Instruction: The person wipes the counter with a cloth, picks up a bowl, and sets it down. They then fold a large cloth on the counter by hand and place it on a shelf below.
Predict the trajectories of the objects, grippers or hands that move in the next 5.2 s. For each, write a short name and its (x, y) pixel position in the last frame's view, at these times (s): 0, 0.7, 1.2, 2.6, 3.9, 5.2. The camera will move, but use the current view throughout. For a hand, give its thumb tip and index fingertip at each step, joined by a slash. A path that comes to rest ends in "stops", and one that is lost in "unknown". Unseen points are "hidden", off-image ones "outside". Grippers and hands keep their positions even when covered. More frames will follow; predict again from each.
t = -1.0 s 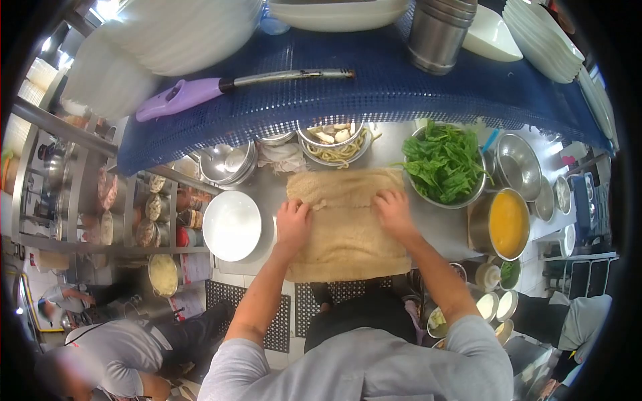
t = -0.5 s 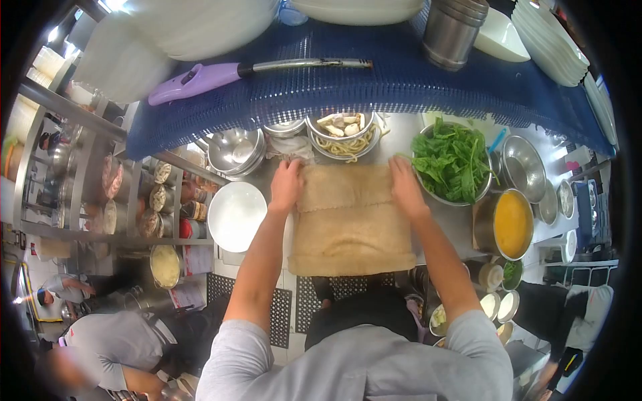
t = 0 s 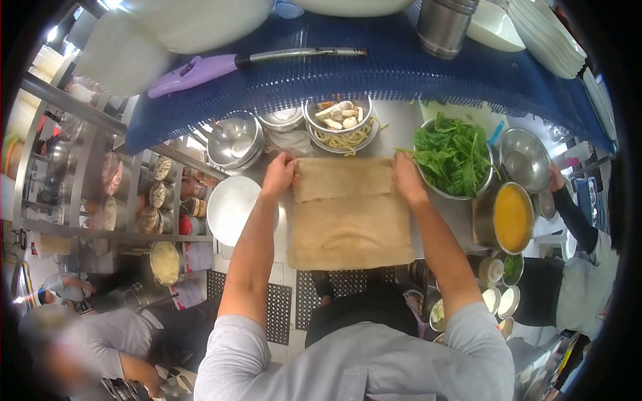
large tan cloth: (348, 214) (350, 231) (351, 231) (351, 229) (331, 312) (377, 212)
left hand: (295, 161)/(295, 164) (289, 239)/(290, 232) (291, 243)/(295, 229) (303, 240)/(292, 230) (359, 337)/(360, 320) (316, 272)/(313, 263)
right hand: (396, 162)/(397, 158) (407, 237)/(408, 227) (408, 239)/(409, 230) (399, 242)/(409, 227) (368, 338)/(356, 329) (372, 174)/(378, 166)

